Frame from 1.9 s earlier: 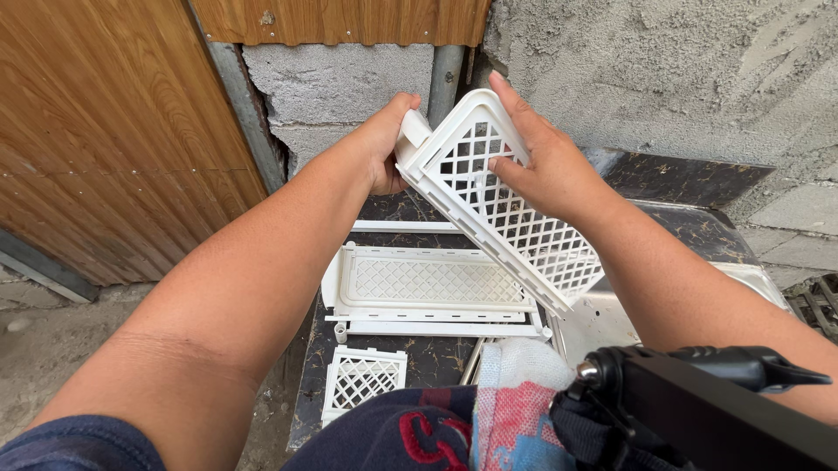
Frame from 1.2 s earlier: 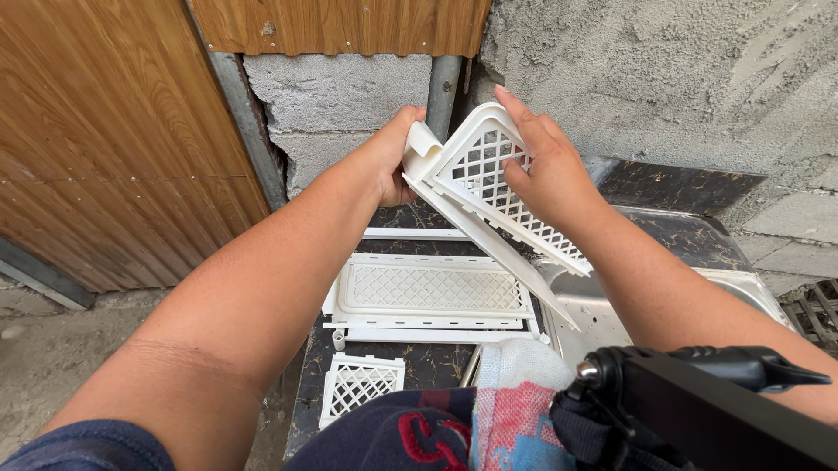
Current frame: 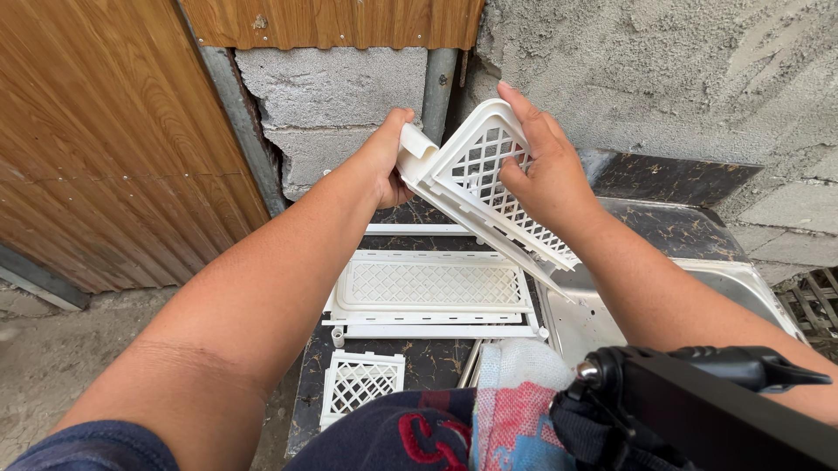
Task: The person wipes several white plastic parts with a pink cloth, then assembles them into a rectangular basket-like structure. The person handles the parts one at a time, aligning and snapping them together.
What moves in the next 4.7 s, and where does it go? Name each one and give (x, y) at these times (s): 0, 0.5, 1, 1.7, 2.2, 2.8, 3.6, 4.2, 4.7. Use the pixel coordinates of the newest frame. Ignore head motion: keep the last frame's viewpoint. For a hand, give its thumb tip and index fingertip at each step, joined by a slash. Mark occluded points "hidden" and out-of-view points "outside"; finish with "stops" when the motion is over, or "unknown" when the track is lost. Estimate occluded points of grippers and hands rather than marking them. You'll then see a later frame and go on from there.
long white lattice side panel: (505, 194) (508, 189) (505, 198) (481, 229) (494, 209) (504, 216) (560, 207) (572, 200) (563, 200)
solid white plastic base tray: (471, 225) (472, 222) (466, 220) (480, 168) (490, 167) (454, 193) (484, 202) (502, 238) (503, 243)
left hand: (409, 109)/(427, 146) (407, 109)/(425, 147) (406, 112)/(423, 147) (386, 110)/(418, 144) (416, 112)/(400, 142) (479, 142)/(462, 119) (506, 186)/(462, 128) (550, 197)/(504, 139) (546, 200)/(497, 147)
right hand: (509, 163)/(504, 87) (512, 159)/(507, 81) (508, 168)/(496, 94) (478, 207)/(472, 167) (499, 186)/(513, 165) (502, 189)/(518, 161) (567, 100)/(551, 81) (566, 63)/(535, 126) (561, 62)/(532, 113)

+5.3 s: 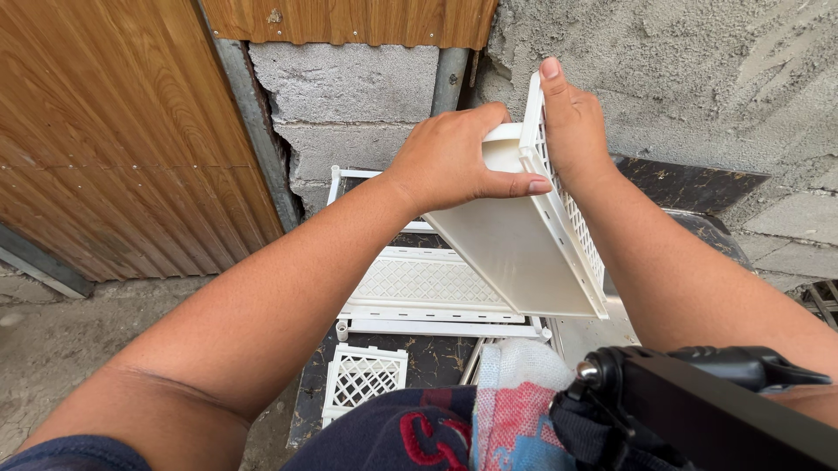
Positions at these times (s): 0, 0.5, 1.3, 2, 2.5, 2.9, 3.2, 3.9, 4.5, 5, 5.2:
long white lattice side panel: (567, 203) (561, 204) (548, 188) (518, 153) (517, 160) (516, 148) (513, 154) (501, 153) (449, 159) (440, 165) (424, 161)
solid white plastic base tray: (516, 246) (522, 252) (526, 246) (495, 217) (493, 221) (494, 210) (488, 216) (478, 216) (452, 223) (445, 226) (431, 224)
left hand: (545, 199)/(499, 146) (535, 210)/(496, 152) (517, 209)/(489, 108) (439, 164)/(420, 97) (425, 208)/(410, 141) (438, 188)/(433, 158) (440, 197)/(439, 166) (426, 199)/(419, 177) (451, 212)/(455, 192) (441, 217)/(442, 201) (423, 210)/(435, 195)
right hand: (549, 65)/(535, 116) (538, 75)/(527, 128) (511, 90)/(516, 129) (505, 214)/(510, 169) (505, 214)/(506, 189) (498, 198)/(499, 171) (491, 202)/(490, 176) (473, 211)/(477, 179) (476, 218)/(476, 192) (482, 225)/(481, 199) (496, 221)/(497, 198)

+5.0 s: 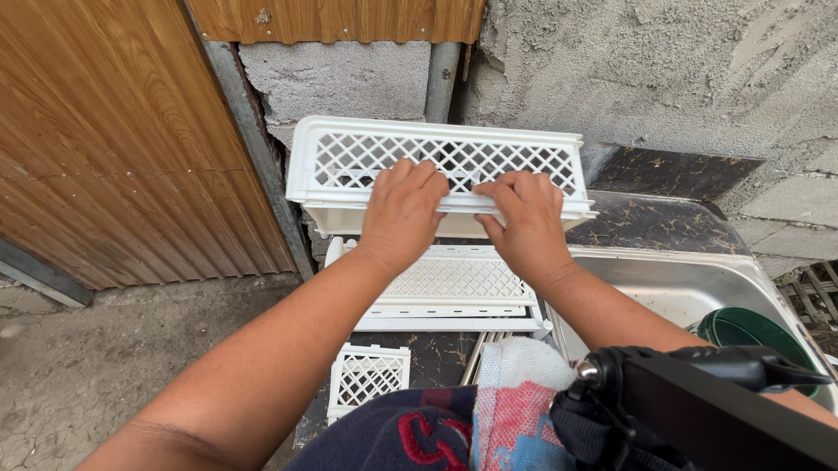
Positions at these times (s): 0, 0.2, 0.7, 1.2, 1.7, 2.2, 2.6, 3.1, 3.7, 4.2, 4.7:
long white lattice side panel: (439, 161) (422, 157) (396, 178) (392, 154) (377, 136) (376, 132) (367, 138) (374, 126) (382, 130) (438, 125) (471, 119)
solid white plastic base tray: (445, 222) (431, 221) (383, 236) (379, 215) (366, 198) (365, 192) (363, 198) (364, 189) (371, 190) (410, 175) (475, 190)
left hand: (441, 214)/(442, 198) (422, 207)/(434, 191) (443, 223)/(454, 214) (452, 212)/(461, 204) (432, 191)/(445, 183) (435, 195)/(455, 185) (430, 199)/(454, 184) (431, 199)/(455, 189) (439, 198)/(463, 190) (470, 191)/(483, 182) (445, 177)/(453, 153)
right hand: (483, 221)/(481, 194) (496, 217)/(497, 193) (467, 232)/(464, 207) (468, 225)/(473, 206) (490, 214)/(494, 188) (480, 218)/(489, 197) (495, 218)/(501, 194) (494, 229)/(504, 211) (498, 226)/(511, 209) (551, 229)/(521, 240) (540, 219)/(522, 217)

